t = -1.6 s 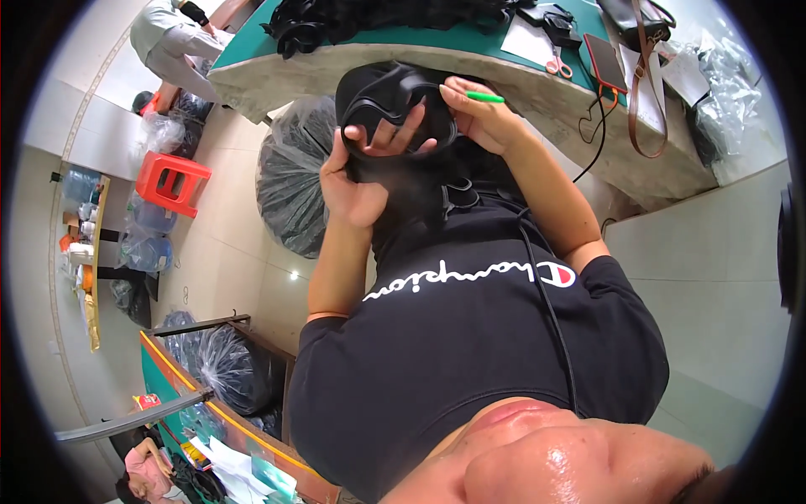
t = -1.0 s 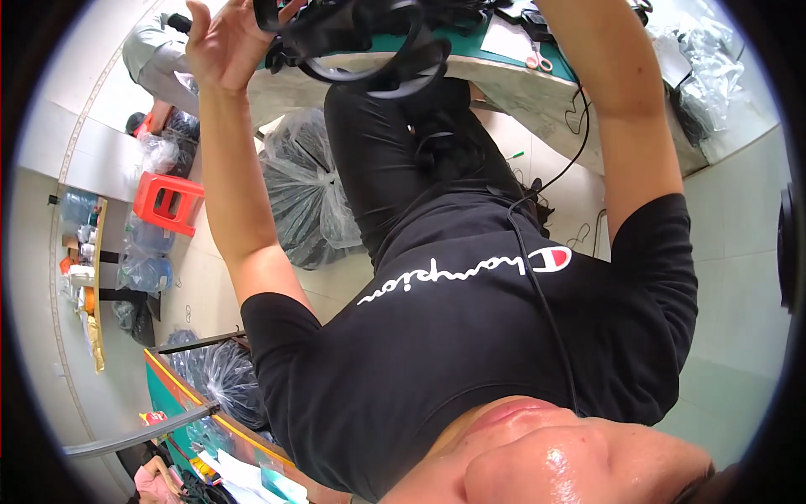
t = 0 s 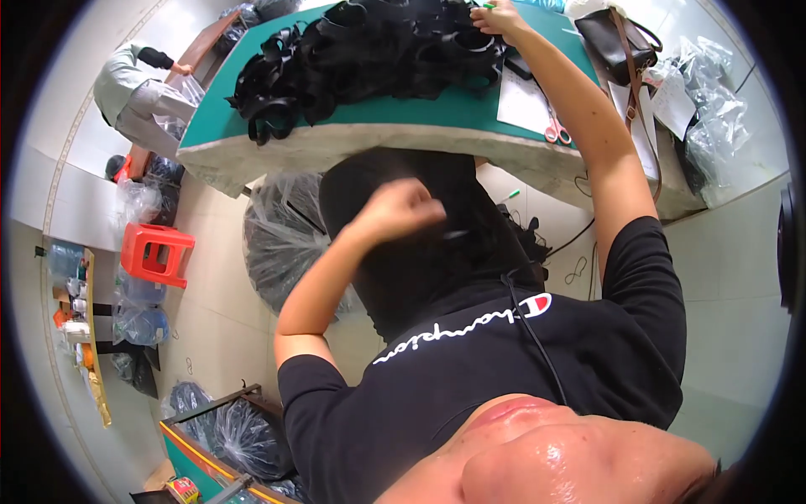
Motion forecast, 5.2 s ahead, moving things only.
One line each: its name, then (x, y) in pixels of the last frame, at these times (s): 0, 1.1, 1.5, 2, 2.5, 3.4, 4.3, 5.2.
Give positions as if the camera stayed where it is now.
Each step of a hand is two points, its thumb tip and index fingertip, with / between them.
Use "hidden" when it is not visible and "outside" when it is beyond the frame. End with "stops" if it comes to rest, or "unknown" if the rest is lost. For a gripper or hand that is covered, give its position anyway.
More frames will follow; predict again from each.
green-handled tweezers: (486, 6) (503, 139) (511, 161) (498, 194) (539, 251) (539, 251) hidden hidden
stack of black rubber goggle frames: (453, 242) (488, 244) (486, 254) (486, 256) (449, 250) (336, 236) (388, 288) (336, 275)
left hand: (437, 215)/(426, 201) (427, 215)/(470, 211) (445, 239)/(466, 229) (456, 257)/(475, 247) (411, 236)/(430, 224) (268, 226)/(274, 201) (347, 258)/(353, 268) (302, 283)/(313, 262)
right hand: (477, 14)/(472, 19) (516, 164)/(527, 165) (509, 232)/(501, 227) (552, 165)/(541, 161) (503, 245)/(492, 243) (656, 207)/(646, 210) (566, 298)/(558, 297) (434, 230)/(435, 228)

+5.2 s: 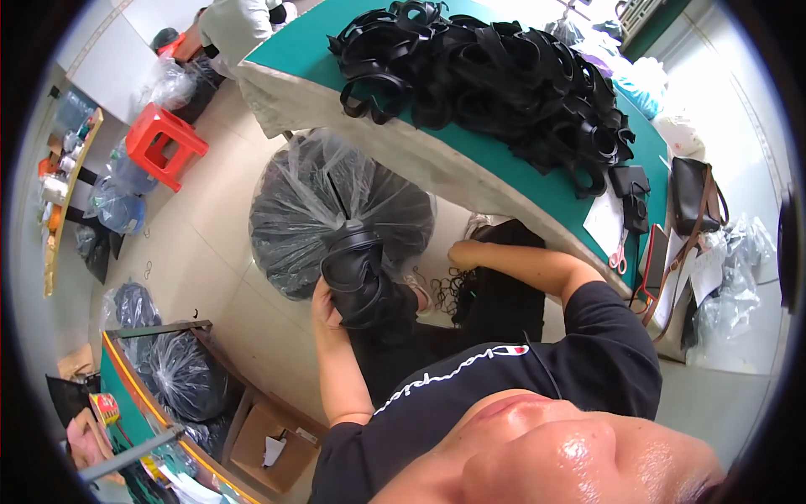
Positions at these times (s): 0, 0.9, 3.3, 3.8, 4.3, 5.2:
green-handled tweezers: hidden (483, 304) hidden hidden (711, 457) (567, 342)
stack of black rubber goggle frames: (361, 280) (322, 351) (472, 333) (508, 376) (521, 366) (525, 380)
left hand: (328, 275)/(346, 258) (356, 339)/(349, 328) (427, 359)/(443, 310) (463, 382)/(486, 350) (481, 376)/(528, 347) (506, 369)/(522, 362)
right hand: (454, 265)/(455, 263) (487, 308)/(490, 309) unknown

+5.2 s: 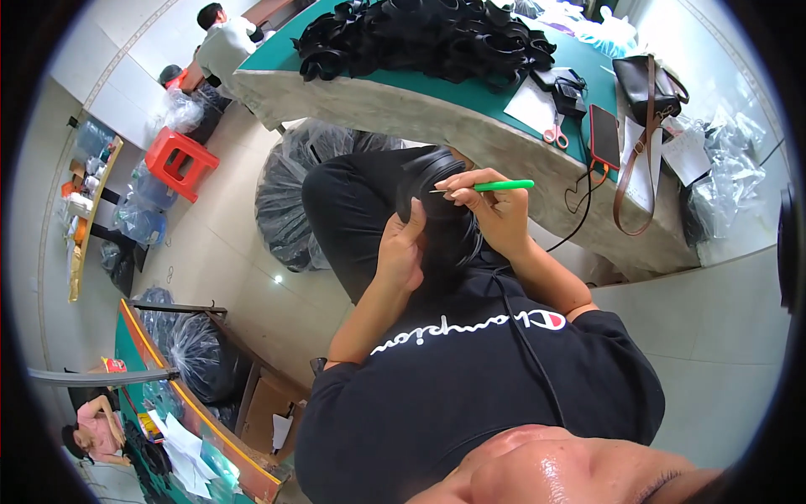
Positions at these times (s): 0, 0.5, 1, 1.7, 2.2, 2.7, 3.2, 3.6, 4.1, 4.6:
green-handled tweezers: (491, 186) (486, 209) (651, 172) (492, 198) (533, 201) (573, 183) (488, 156) (489, 225) (575, 161) (497, 174)
stack of black rubber goggle frames: (437, 208) (433, 206) (358, 197) (404, 201) (438, 218) (426, 204) (439, 231) (440, 227) (372, 208) (429, 233)
left hand: (414, 198)/(436, 198) (421, 204)/(441, 201) (302, 190)/(324, 169) (352, 204)/(379, 178) (399, 188)/(419, 184) (367, 192)/(408, 179) (410, 207)/(439, 204) (418, 206)/(440, 202) (308, 225)/(334, 182) (429, 280)/(450, 249)
right hand: (457, 190)/(455, 184) (462, 185)/(463, 180) (635, 151)/(628, 146) (453, 182)/(481, 186) (503, 161)/(528, 181) (542, 166)/(554, 171) (458, 175)/(449, 186) (454, 189)/(455, 189) (561, 161)/(563, 163) (466, 176)/(449, 179)

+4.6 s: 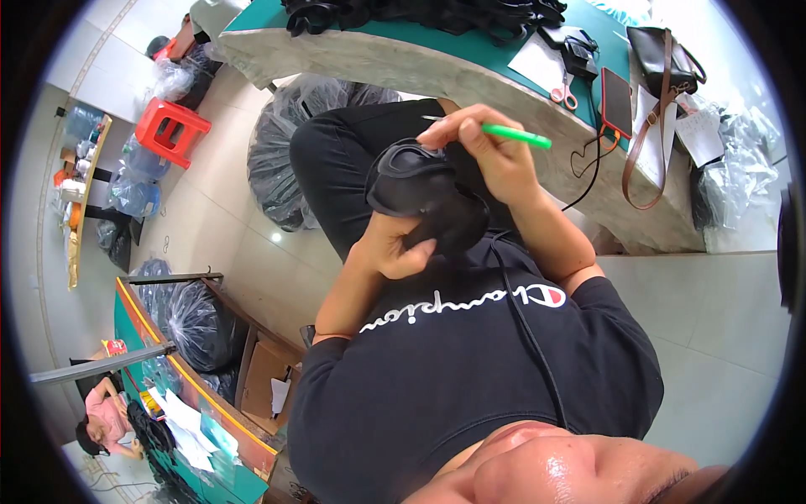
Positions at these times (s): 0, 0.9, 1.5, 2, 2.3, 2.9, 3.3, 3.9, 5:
green-handled tweezers: (501, 131) (503, 163) (498, 137) (595, 117) (670, 150) (543, 124) (497, 128) (644, 122) (509, 121)
stack of black rubber goggle frames: (422, 195) (436, 161) (442, 188) (450, 174) (414, 153) (447, 180) (452, 188) (423, 144) (455, 179)
left hand: (422, 247)/(446, 214) (400, 167)/(430, 146) (415, 171)/(437, 178) (392, 164)/(420, 160) (368, 150)/(384, 142) (384, 154)/(428, 145) (410, 159)/(442, 159) (367, 149)/(396, 140) (427, 167)/(450, 157)
right hand: (466, 132)/(445, 135) (460, 159)/(447, 147) (451, 158)/(449, 156) (568, 84)/(560, 79) (656, 118)/(651, 113) (506, 134)/(496, 137) (456, 144)/(452, 144) (628, 96)/(622, 91) (468, 130)/(458, 128)

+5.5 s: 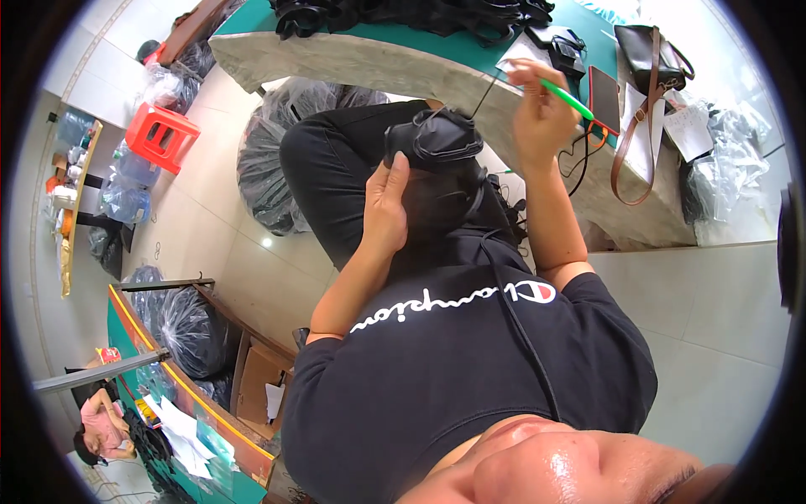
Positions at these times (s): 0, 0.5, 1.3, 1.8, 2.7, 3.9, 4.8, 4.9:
green-handled tweezers: (562, 94) (477, 146) (504, 127) (480, 153) (584, 132) (484, 171) (692, 171) (693, 175)
stack of black rubber goggle frames: (436, 164) (443, 183) (443, 197) (445, 206) (399, 158) (408, 173) (374, 152) (367, 152)
left hand: (397, 156)/(419, 150) (402, 166)/(424, 158) (412, 173)/(435, 168) (418, 173)/(442, 176) (331, 162)/(343, 144) (386, 168)/(404, 156) (302, 154)/(315, 136) (294, 152)/(305, 133)
right hand: (531, 65)/(523, 61) (441, 140)/(433, 123) (466, 147)/(459, 144) (445, 135)/(447, 132) (577, 94)/(566, 91) (435, 174)/(433, 166) (691, 140)/(683, 135) (695, 149)/(687, 143)

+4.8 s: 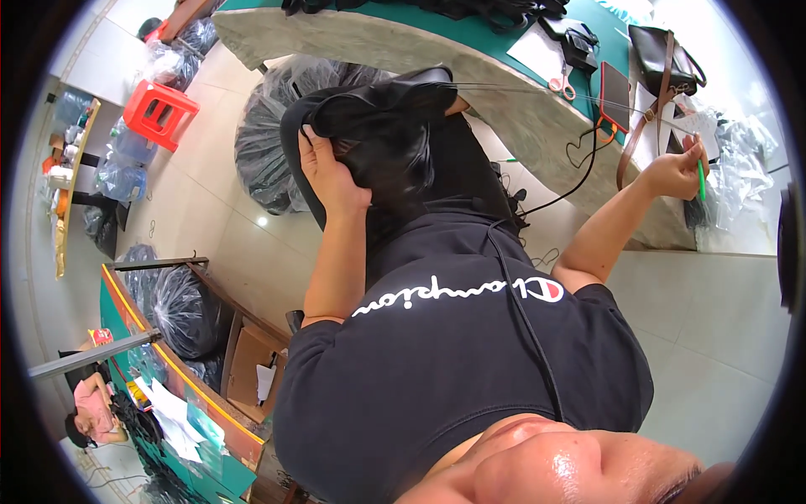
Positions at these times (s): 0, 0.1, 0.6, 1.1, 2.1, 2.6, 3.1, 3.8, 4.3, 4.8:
green-handled tweezers: (700, 176) (700, 181) (566, 129) (501, 167) (570, 93) (662, 171) (517, 149) (569, 122) (530, 152) (510, 157)
stack of black rubber goggle frames: (382, 130) (374, 130) (419, 143) (422, 146) (455, 194) (421, 172) (430, 172) (464, 126) (435, 137) (430, 136)
black rubber scrap piece: hidden hidden hidden hidden (478, 108) (677, 261) hidden hidden hidden hidden
left hand: (306, 129)/(321, 110) (297, 126)/(310, 108) (387, 140)/(384, 122) (413, 153)/(412, 132) (424, 137)/(482, 171) (384, 123)/(418, 129) (420, 122)/(441, 170) (421, 132)/(444, 108) (406, 144)/(437, 121) (403, 146)/(436, 129)
right hand: (702, 146)/(694, 140) (705, 155)/(698, 149) (528, 122)/(521, 119) (453, 157)/(456, 147) (541, 92)/(513, 85) (672, 245)/(655, 247) (484, 147)/(498, 137) (560, 79)/(533, 68) (484, 151)/(482, 141) (458, 163)/(457, 152)

